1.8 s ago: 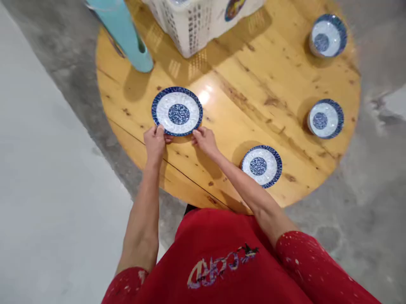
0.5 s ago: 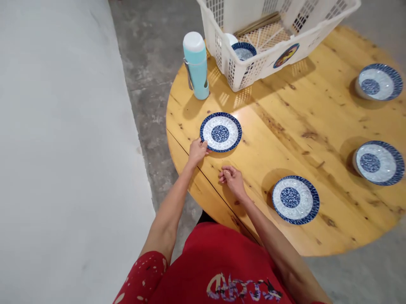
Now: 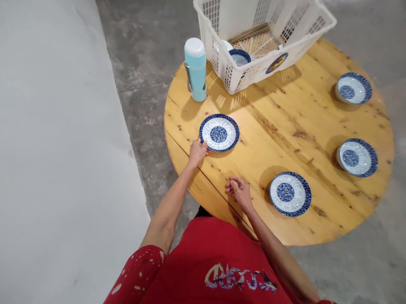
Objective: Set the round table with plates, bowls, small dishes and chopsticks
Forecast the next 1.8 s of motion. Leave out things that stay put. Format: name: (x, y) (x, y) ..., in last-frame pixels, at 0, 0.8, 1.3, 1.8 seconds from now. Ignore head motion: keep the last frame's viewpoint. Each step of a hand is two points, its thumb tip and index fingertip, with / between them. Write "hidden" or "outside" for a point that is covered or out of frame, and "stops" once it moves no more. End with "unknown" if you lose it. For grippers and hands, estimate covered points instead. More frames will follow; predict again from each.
left hand: (208, 142)/(207, 144) (206, 143)/(206, 143) (203, 151)/(203, 154) (289, 246)/(287, 242)
right hand: (230, 180)/(230, 179) (232, 195)/(231, 192) (253, 217)/(249, 213) (324, 292)/(308, 279)

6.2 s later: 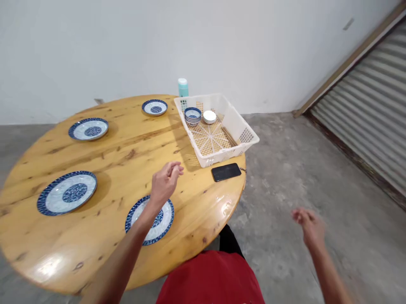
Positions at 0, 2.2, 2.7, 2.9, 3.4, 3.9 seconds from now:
blue and white patterned bowl: (193, 113) (209, 96) (196, 226) outside outside (108, 265)
right hand: (296, 211)/(295, 212) (211, 104)/(210, 101) (202, 218)/(193, 212) outside/(177, 297) outside (119, 260)/(113, 242)

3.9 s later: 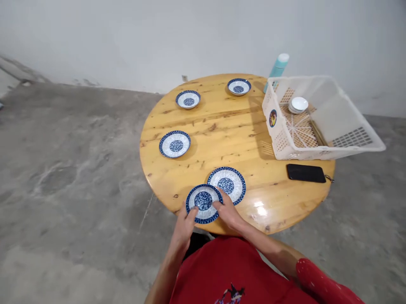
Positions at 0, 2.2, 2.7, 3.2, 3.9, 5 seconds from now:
blue and white patterned bowl: (204, 203) (219, 119) (218, 118) (230, 141) (227, 183) (227, 186)
right hand: (214, 204)/(208, 189) (224, 121)/(226, 124) (228, 122)/(227, 122) (240, 149)/(238, 154) (233, 193)/(232, 198) (233, 143)/(232, 146)

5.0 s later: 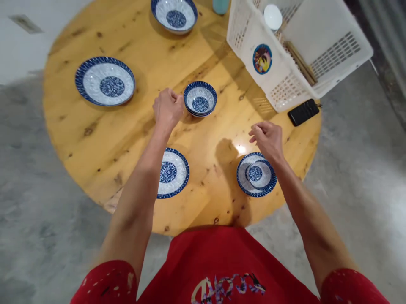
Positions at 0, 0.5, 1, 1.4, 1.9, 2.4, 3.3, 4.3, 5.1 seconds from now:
blue and white patterned bowl: (200, 99) (200, 99) (187, 107) (165, 170) (163, 173) stops
left hand: (183, 97)/(184, 102) (186, 99)/(186, 101) (164, 111)/(160, 119) (146, 175)/(139, 185) (145, 180)/(140, 188) (144, 177)/(139, 185) (169, 286)/(171, 284) outside (24, 255)/(39, 253)
right hand: (253, 128)/(251, 133) (211, 98)/(214, 103) unknown

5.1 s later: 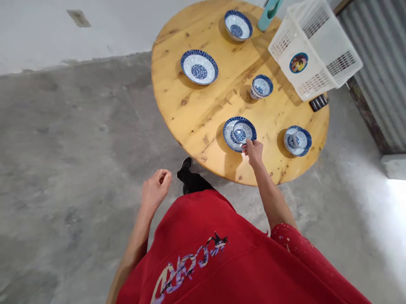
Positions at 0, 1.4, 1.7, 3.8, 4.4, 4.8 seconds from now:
blue and white patterned bowl: (262, 86) (262, 86) (262, 86) (201, 65) (198, 64) (197, 62)
left hand: (170, 174)/(171, 177) (190, 88)/(189, 94) (191, 70)/(190, 78) (191, 55)/(192, 59) (192, 50)/(192, 57) (192, 50)/(191, 54)
right hand: (248, 140)/(247, 144) (244, 142)/(243, 143) (256, 134)/(260, 142) unknown

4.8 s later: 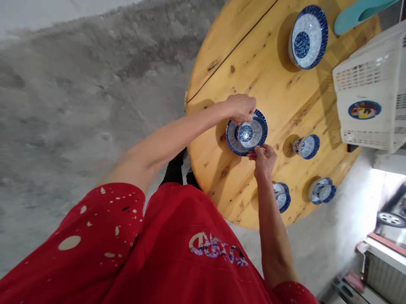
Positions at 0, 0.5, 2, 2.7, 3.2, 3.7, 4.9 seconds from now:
blue and white patterned bowl: (308, 147) (308, 147) (308, 147) (308, 147) (308, 147) (308, 147) (309, 82)
right hand: (256, 147)/(258, 146) (256, 145)/(258, 145) (224, 207)/(220, 202) (217, 205)/(216, 200) (190, 132)/(191, 135) (248, 126)/(243, 128) (303, 91)/(300, 92)

